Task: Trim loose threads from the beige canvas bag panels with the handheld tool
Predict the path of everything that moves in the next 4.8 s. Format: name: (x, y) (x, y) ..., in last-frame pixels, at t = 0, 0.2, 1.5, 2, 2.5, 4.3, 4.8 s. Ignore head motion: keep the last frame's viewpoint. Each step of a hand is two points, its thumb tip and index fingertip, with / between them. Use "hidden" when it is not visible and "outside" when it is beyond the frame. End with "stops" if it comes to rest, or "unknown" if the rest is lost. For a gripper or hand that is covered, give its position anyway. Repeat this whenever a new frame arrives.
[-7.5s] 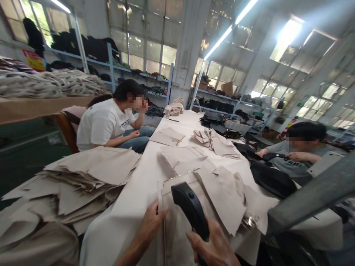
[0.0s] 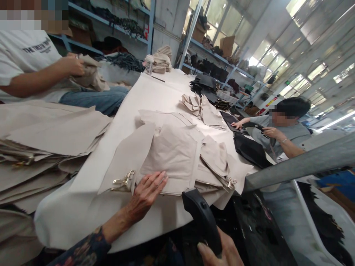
black handheld thread trimmer: hidden (199, 208) hidden hidden (146, 200) hidden hidden
beige canvas bag panel with gold clasp: (165, 159) (164, 160) (165, 158) (165, 163) (159, 162) (145, 156) (137, 168)
left hand: (158, 189)/(168, 180) (158, 188)/(168, 179) (157, 187)/(167, 178) (141, 167)/(134, 168) (129, 163)/(125, 170) (121, 188)/(123, 196) (118, 187)/(121, 196)

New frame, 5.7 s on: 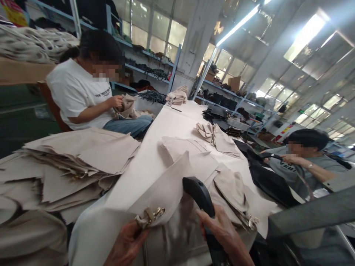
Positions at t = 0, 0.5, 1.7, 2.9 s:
black handheld thread trimmer: (202, 201) (242, 200) (210, 173) (188, 174)
beige canvas bag panel with gold clasp: (175, 205) (165, 181) stops
left hand: (152, 226)/(155, 220) (139, 188)/(140, 183) (177, 195)/(183, 193) (156, 157)/(162, 149)
right hand: (199, 207)/(202, 216) (235, 208)/(238, 227) (203, 175)/(205, 183) (185, 187)/(187, 189)

